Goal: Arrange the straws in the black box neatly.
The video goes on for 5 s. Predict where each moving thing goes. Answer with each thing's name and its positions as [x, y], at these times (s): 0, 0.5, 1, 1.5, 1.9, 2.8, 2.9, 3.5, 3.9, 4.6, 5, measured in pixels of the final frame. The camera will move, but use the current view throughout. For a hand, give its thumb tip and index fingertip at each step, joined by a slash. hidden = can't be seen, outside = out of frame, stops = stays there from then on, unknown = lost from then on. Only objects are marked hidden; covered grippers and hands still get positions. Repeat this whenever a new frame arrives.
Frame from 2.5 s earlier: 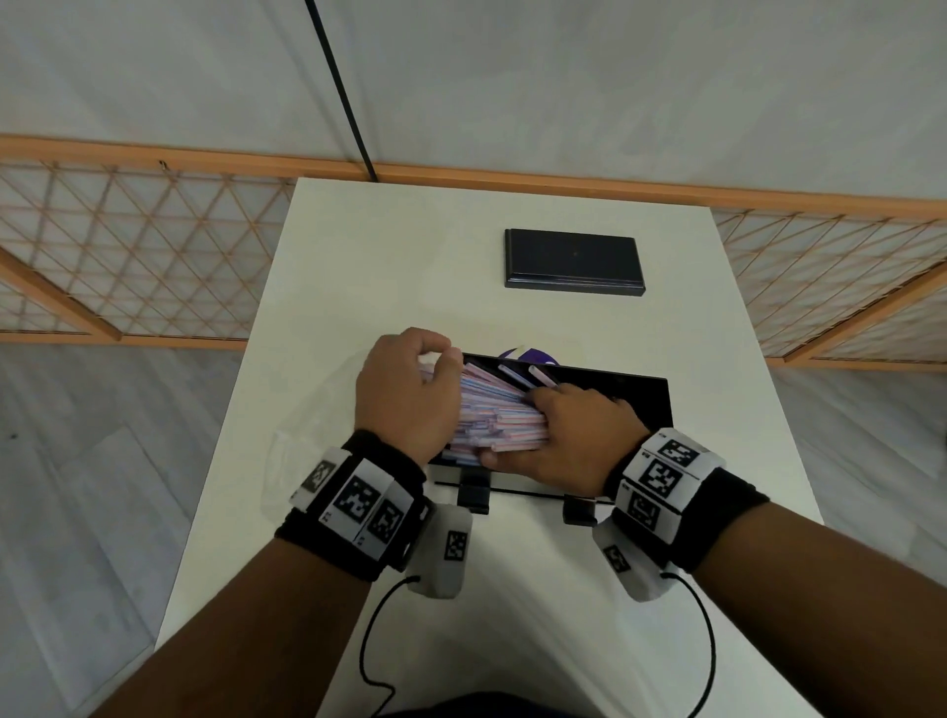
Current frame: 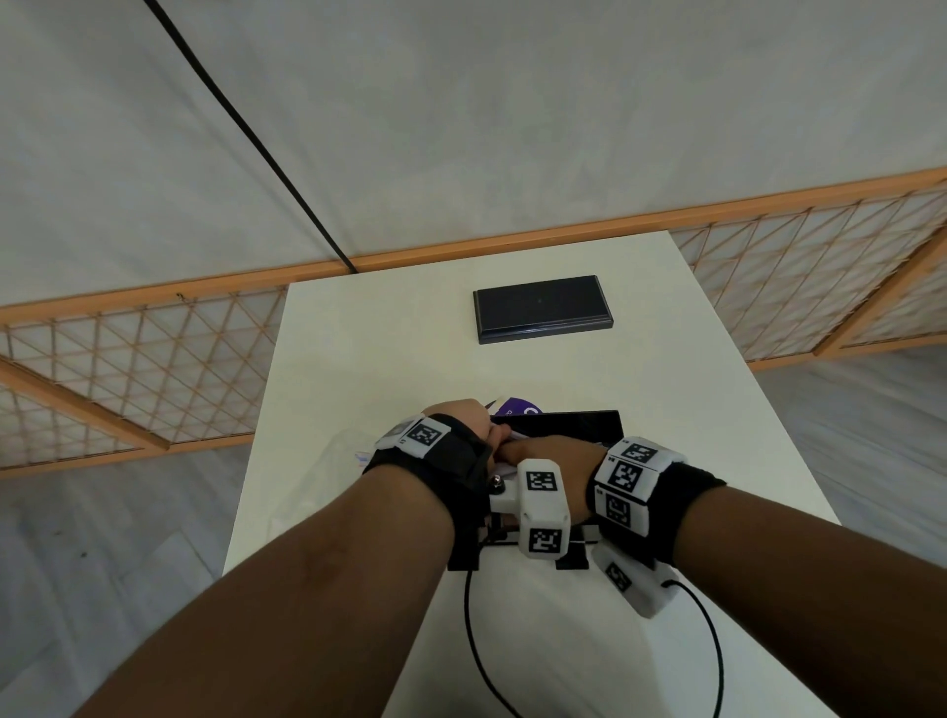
bunch of pink and blue striped straws: hidden [502, 461] [471, 473] [455, 488] [477, 482] [519, 477] [514, 473] [471, 472] [481, 476] [486, 478] [467, 464]
left hand: [503, 424]/[482, 440] [481, 381]/[466, 409] [434, 390]/[419, 392] [429, 346]/[456, 389] [443, 388]/[444, 396] [491, 401]/[496, 410] [473, 399]/[479, 405] [375, 401]/[372, 405] [396, 430]/[367, 427] [397, 415]/[395, 446] [375, 376]/[397, 421]
right hand: [518, 493]/[503, 468] [496, 498]/[502, 457] [469, 449]/[479, 414] [448, 447]/[501, 474] [466, 523]/[495, 460] [525, 516]/[529, 443] [515, 490]/[526, 417] [462, 515]/[492, 450] [443, 529]/[472, 466] [442, 527]/[467, 453] [407, 501]/[456, 463]

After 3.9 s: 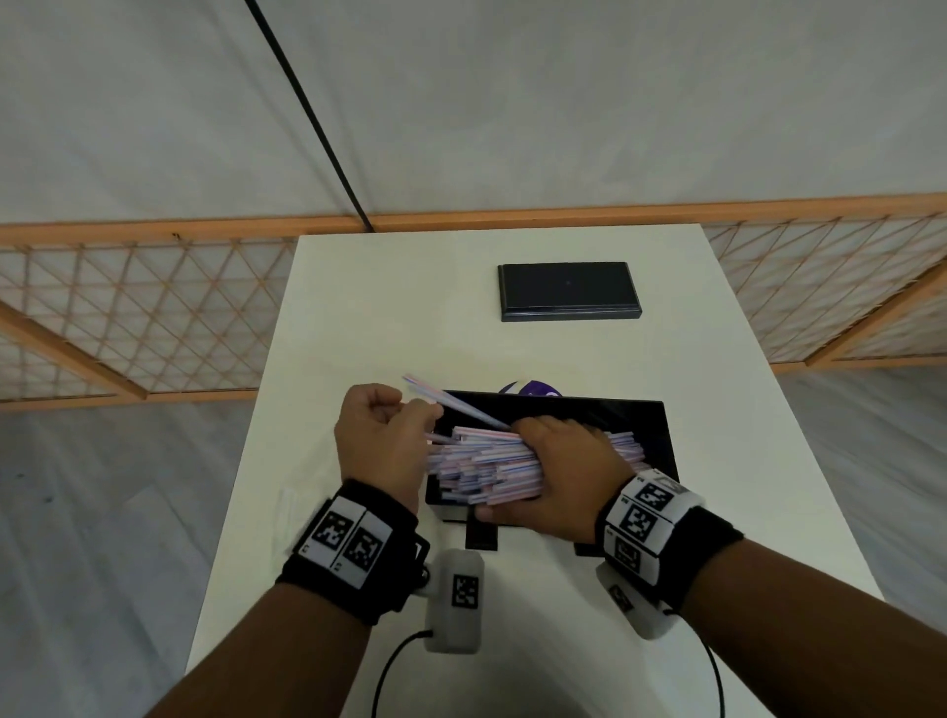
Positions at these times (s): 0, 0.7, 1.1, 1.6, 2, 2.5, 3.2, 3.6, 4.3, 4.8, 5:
bunch of pink and blue striped straws: [521, 460] [527, 464] [514, 448] [516, 448] [521, 452] [517, 444] [537, 446] [543, 447] [540, 453] stops
left hand: [433, 404]/[402, 399] [435, 388]/[433, 422] [422, 345]/[443, 396] [429, 368]/[434, 377] [438, 375]/[447, 391] [416, 343]/[433, 347] [448, 378]/[456, 388] [447, 385]/[457, 402] [433, 416]/[460, 412] [430, 415]/[462, 419] [433, 410]/[458, 422]
right hand: [481, 514]/[504, 449] [480, 511]/[501, 435] [448, 481]/[493, 444] [512, 490]/[538, 421] [481, 495]/[510, 445] [473, 478]/[503, 418] [493, 518]/[526, 450] [484, 473]/[533, 446] [516, 520]/[547, 482] [496, 523]/[530, 490] [496, 528]/[517, 493]

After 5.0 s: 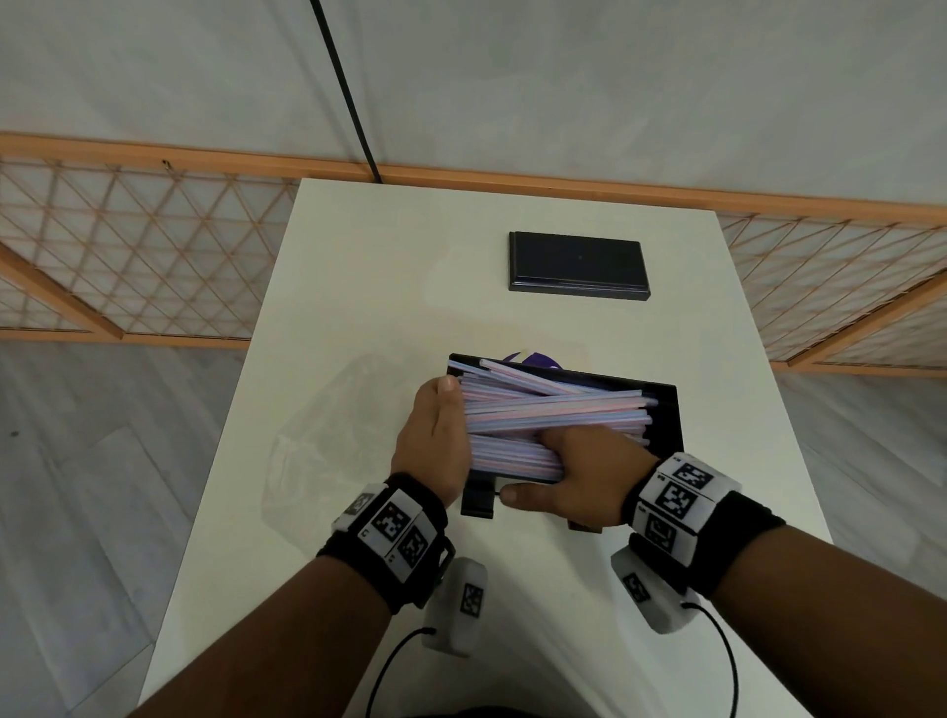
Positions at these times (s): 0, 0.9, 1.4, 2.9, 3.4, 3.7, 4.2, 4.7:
bunch of pink and blue striped straws: [545, 420] [539, 416] [539, 428] [540, 438] [544, 441] [543, 439] stops
left hand: [444, 370]/[465, 386] [473, 400]/[438, 373] [450, 412]/[465, 387] [442, 376]/[445, 379] [461, 403]/[458, 375] [454, 378]/[463, 386] [436, 382]/[460, 397] [437, 384]/[459, 400]
right hand: [501, 493]/[521, 461] [519, 458]/[556, 461] [505, 489]/[537, 446] [500, 507]/[535, 456] [522, 468]/[540, 448] [495, 486]/[535, 450] [470, 513]/[496, 454] [484, 512]/[504, 438]

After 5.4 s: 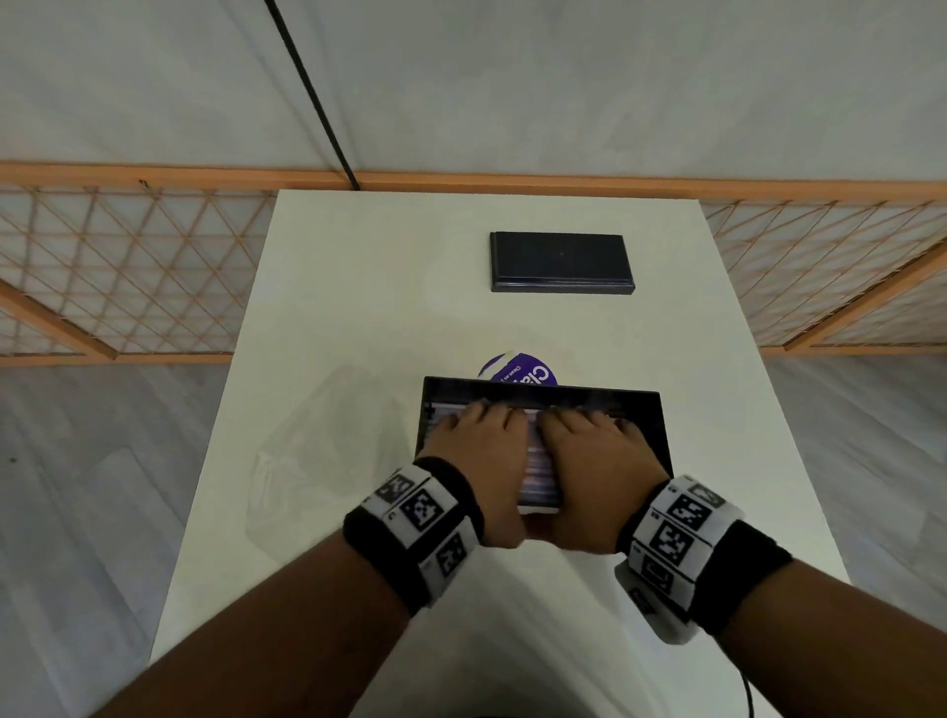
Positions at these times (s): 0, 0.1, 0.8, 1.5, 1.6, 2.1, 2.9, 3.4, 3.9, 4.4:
bunch of pink and blue striped straws: [536, 450] [535, 451] [535, 482] [537, 487] [537, 487] [537, 485] [536, 481] stops
open black box: [543, 447] [541, 444] [543, 475] stops
left hand: [532, 528]/[524, 428] [534, 519]/[523, 419] [526, 548]/[521, 459] [529, 550]/[530, 462] [528, 549]/[527, 463] [529, 543]/[524, 474] [528, 543]/[517, 482] [520, 543]/[520, 480] [518, 543]/[512, 493] [513, 541]/[514, 494]
right hand: [507, 533]/[531, 422] [511, 524]/[536, 417] [531, 556]/[535, 468] [533, 555]/[534, 476] [530, 557]/[534, 477] [530, 554]/[535, 478] [531, 555]/[543, 495] [538, 556]/[542, 503] stops

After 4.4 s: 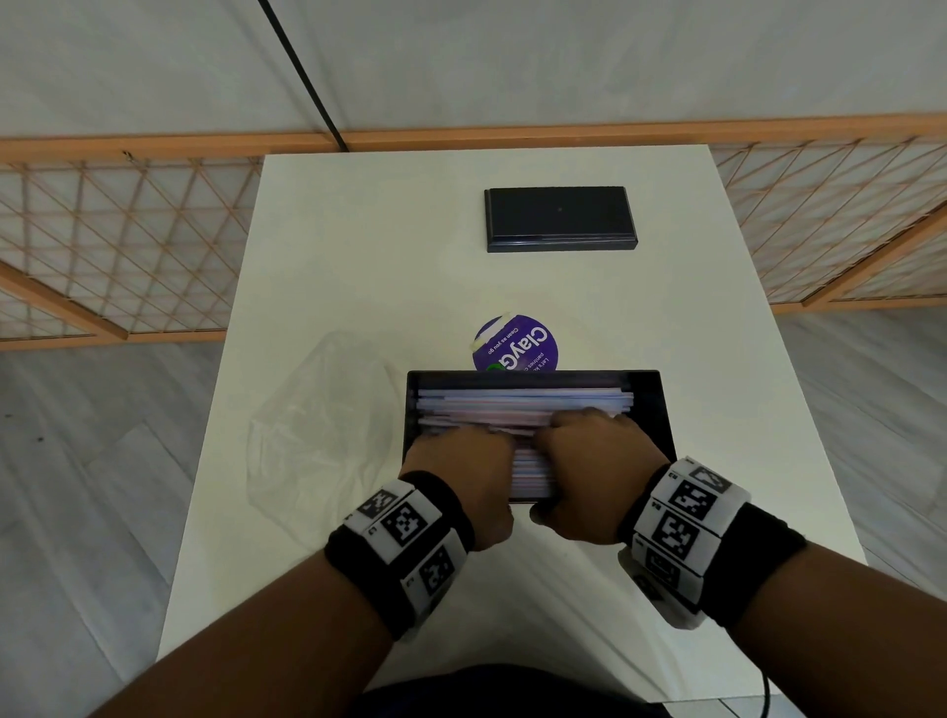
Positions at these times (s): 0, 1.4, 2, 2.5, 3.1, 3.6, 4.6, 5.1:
left hand: [507, 500]/[508, 455] [519, 509]/[509, 457] [508, 514]/[503, 473] [494, 511]/[494, 476] [500, 500]/[488, 499] [440, 413]/[452, 379] [452, 436]/[443, 445] [441, 444]/[431, 448]
right hand: [532, 515]/[540, 469] [531, 519]/[544, 466] [548, 526]/[557, 487] [565, 512]/[574, 492] [572, 504]/[577, 515] [520, 520]/[536, 446] [561, 495]/[591, 491] [550, 480]/[591, 483]

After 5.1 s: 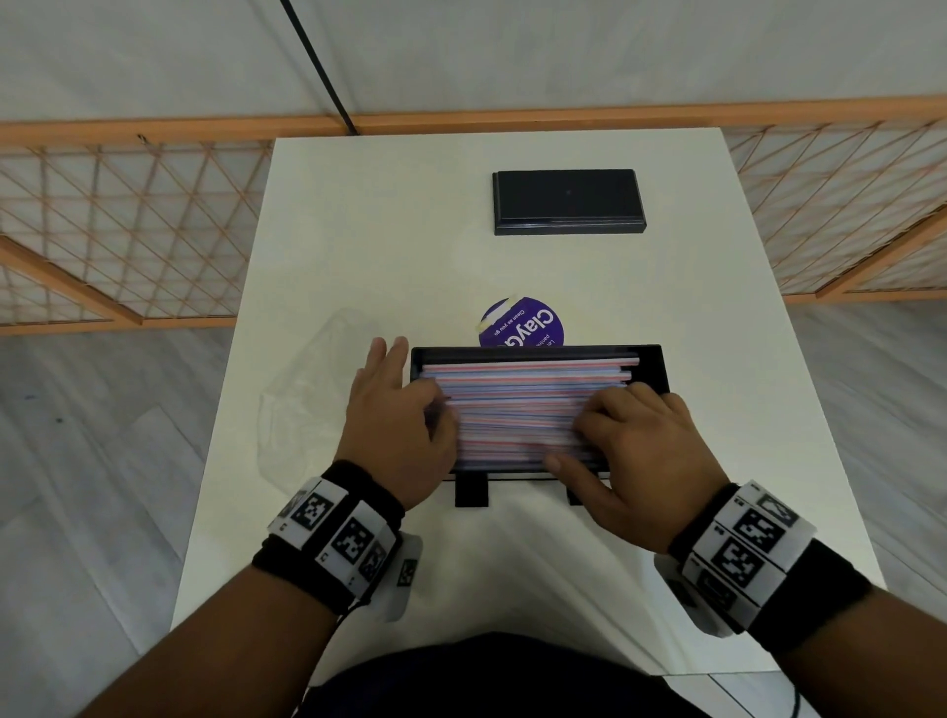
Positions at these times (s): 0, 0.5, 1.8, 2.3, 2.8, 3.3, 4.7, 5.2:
bunch of pink and blue striped straws: [524, 412] [525, 413] [543, 313] [534, 372] [529, 385] stops
open black box: [542, 413] [542, 413] [549, 315] [543, 377] stops
left hand: [446, 418]/[436, 422] [438, 401]/[435, 372] [386, 267]/[460, 291] [412, 306]/[450, 336] [363, 312]/[411, 348] [385, 315]/[409, 357] [506, 310]/[510, 356] [339, 329]/[328, 340]
right hand: [552, 451]/[592, 457] [549, 448]/[578, 441] [711, 273]/[730, 314] [664, 352]/[660, 377] [639, 341]/[644, 355] [556, 360]/[564, 365] [542, 341]/[538, 350] [555, 331]/[552, 339]

